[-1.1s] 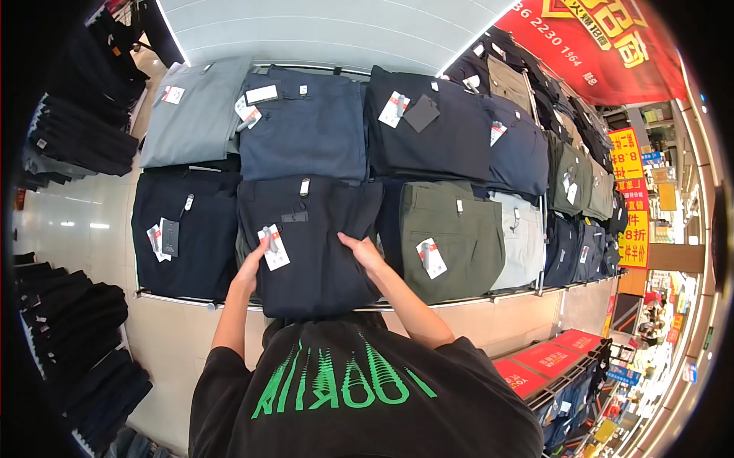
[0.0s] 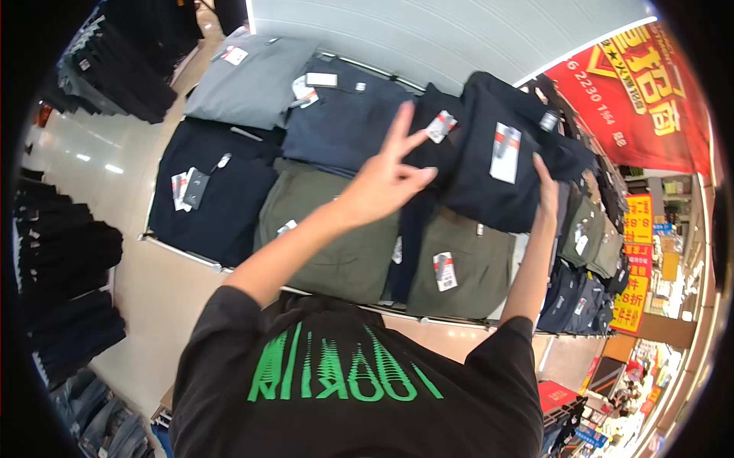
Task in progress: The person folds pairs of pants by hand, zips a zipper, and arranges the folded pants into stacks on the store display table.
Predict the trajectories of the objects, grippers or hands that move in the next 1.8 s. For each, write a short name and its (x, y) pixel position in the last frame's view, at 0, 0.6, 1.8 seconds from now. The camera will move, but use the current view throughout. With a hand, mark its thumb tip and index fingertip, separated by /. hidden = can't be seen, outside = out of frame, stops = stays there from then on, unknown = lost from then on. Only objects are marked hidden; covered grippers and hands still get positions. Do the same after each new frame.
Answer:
folded charcoal pants: (510, 155) (487, 158) (482, 154)
folded slate blue pants: (344, 118) (344, 118) (334, 170)
left hand: (429, 173)/(402, 105) (316, 207)/(309, 193) (305, 175)/(308, 172)
right hand: (535, 158)/(530, 155) (460, 179)/(480, 163) (392, 169)/(399, 175)

